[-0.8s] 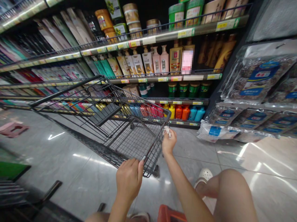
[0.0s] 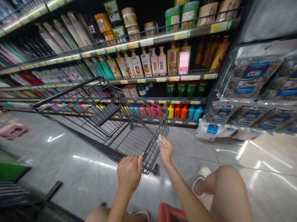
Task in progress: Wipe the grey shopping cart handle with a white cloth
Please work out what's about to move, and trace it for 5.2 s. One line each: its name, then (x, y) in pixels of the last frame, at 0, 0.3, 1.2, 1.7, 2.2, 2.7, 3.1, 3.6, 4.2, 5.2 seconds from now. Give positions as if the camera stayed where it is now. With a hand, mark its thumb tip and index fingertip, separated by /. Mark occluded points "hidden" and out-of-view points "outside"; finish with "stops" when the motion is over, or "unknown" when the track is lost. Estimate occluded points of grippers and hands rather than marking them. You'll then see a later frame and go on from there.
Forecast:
grey wire shopping cart: (115, 125) (115, 125) (114, 124) (115, 123) (116, 122) (116, 118) (115, 120) (114, 122) (115, 119) (115, 119)
crumpled white cloth: (161, 139) (152, 159) (163, 138) (170, 123) (168, 127) (166, 142) (169, 149) (161, 146) (171, 123) (164, 138)
left hand: (141, 156)/(139, 166) (142, 156)/(139, 165) (141, 156)/(140, 166) (141, 156)/(139, 166) (150, 150)/(146, 158) (161, 138)/(157, 144) (158, 143)/(157, 137) (144, 146)/(142, 142) (156, 137)/(152, 135) (158, 136)/(154, 134)
right hand: (160, 140)/(159, 137) (150, 158)/(150, 154) (162, 138)/(162, 136) (169, 122)/(168, 120) (167, 126)/(166, 126) (164, 142)/(164, 141) (166, 147)/(166, 146) (159, 148)/(157, 142) (172, 126)/(166, 121) (168, 144)/(160, 135)

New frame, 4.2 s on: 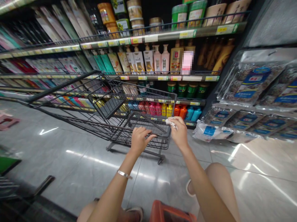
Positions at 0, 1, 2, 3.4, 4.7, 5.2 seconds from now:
crumpled white cloth: (171, 123) (163, 137) (173, 119) (173, 140) (152, 146) (171, 150)
left hand: (156, 135)/(151, 134) (157, 135)/(153, 132) (158, 135)/(154, 134) (158, 149)/(153, 147) (152, 145)/(149, 147) (141, 146)/(141, 137)
right hand: (172, 125)/(166, 120) (167, 143)/(160, 134) (176, 122)/(170, 117) (175, 145)/(168, 142) (157, 151)/(148, 143) (176, 157)/(165, 150)

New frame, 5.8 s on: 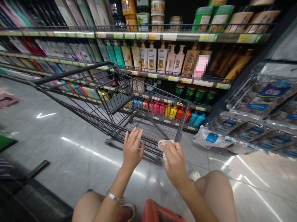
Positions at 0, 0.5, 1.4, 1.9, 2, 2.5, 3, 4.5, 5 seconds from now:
grey wire shopping cart: (122, 111) (122, 112) (128, 110) (137, 109) (139, 109) (141, 109) (137, 109) (134, 111) (129, 111)
crumpled white cloth: (164, 147) (164, 145) (187, 139) (177, 152) (176, 155) (183, 141) (184, 143) (181, 154) (177, 158)
left hand: (142, 142)/(143, 131) (143, 139)/(143, 130) (169, 148)/(170, 142) (172, 148)/(169, 144) (172, 148)/(169, 144) (172, 148)/(168, 144) (173, 149)/(169, 145) stops
right hand: (168, 153)/(157, 145) (164, 154)/(156, 150) (187, 141)/(185, 138) (181, 149)/(177, 148) (180, 152)/(176, 150) (184, 139)/(180, 138) (184, 144)/(182, 141) (179, 156)/(179, 151) (174, 156)/(177, 155)

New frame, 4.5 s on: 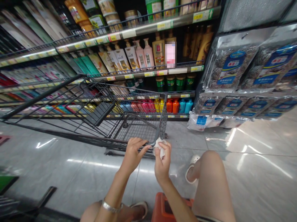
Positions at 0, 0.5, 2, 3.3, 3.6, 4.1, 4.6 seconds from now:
grey wire shopping cart: (102, 120) (98, 121) (97, 122) (97, 122) (96, 126) (98, 127) (101, 129)
crumpled white cloth: (160, 147) (157, 151) (156, 152) (161, 132) (158, 142) (156, 146) (162, 125)
left hand: (151, 146)/(149, 143) (151, 145)/(150, 143) (152, 146)/(150, 144) (151, 147)/(149, 145) (150, 152)/(148, 149) (149, 162)/(147, 158) (148, 165)/(146, 160)
right hand: (158, 149)/(158, 145) (155, 151)/(157, 149) (155, 156)/(158, 144) (162, 134)/(159, 124) (157, 149)/(156, 136) (162, 151)/(150, 145) (166, 128)/(158, 121)

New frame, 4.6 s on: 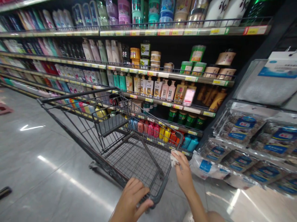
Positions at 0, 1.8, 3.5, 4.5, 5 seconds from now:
grey wire shopping cart: (120, 142) (119, 144) (117, 144) (113, 156) (112, 155)
crumpled white cloth: (174, 158) (179, 154) (180, 141) (173, 171) (175, 152)
left hand: (153, 202)/(151, 194) (158, 206)/(159, 200) (146, 213)/(150, 206) (168, 183)/(166, 176) (165, 178)/(166, 174)
right hand: (177, 163)/(171, 153) (181, 160)/(174, 151) (181, 145)/(175, 139) (178, 177)/(170, 163) (178, 156)/(171, 148)

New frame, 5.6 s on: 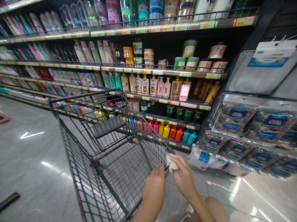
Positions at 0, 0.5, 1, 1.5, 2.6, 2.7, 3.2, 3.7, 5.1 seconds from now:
grey wire shopping cart: (111, 154) (109, 153) (109, 152) (109, 154) (112, 152) (112, 151) (113, 150) (114, 149) (117, 147)
crumpled white cloth: (172, 163) (169, 165) (162, 147) (174, 165) (153, 132) (154, 133) (172, 147) (184, 161) (167, 164)
left hand: (159, 175)/(163, 169) (154, 181)/(159, 174) (154, 180)/(159, 174) (153, 182)/(157, 176) (166, 167)/(166, 170) (166, 166)/(166, 169) (167, 164)/(166, 166) (167, 163)/(167, 166) (164, 157)/(164, 166)
right hand: (175, 169)/(168, 159) (173, 171)/(166, 161) (166, 150)/(156, 144) (177, 171)/(169, 162) (151, 134)/(150, 131) (153, 135)/(152, 133) (171, 152)/(171, 146) (183, 165)/(183, 158) (164, 171)/(165, 161)

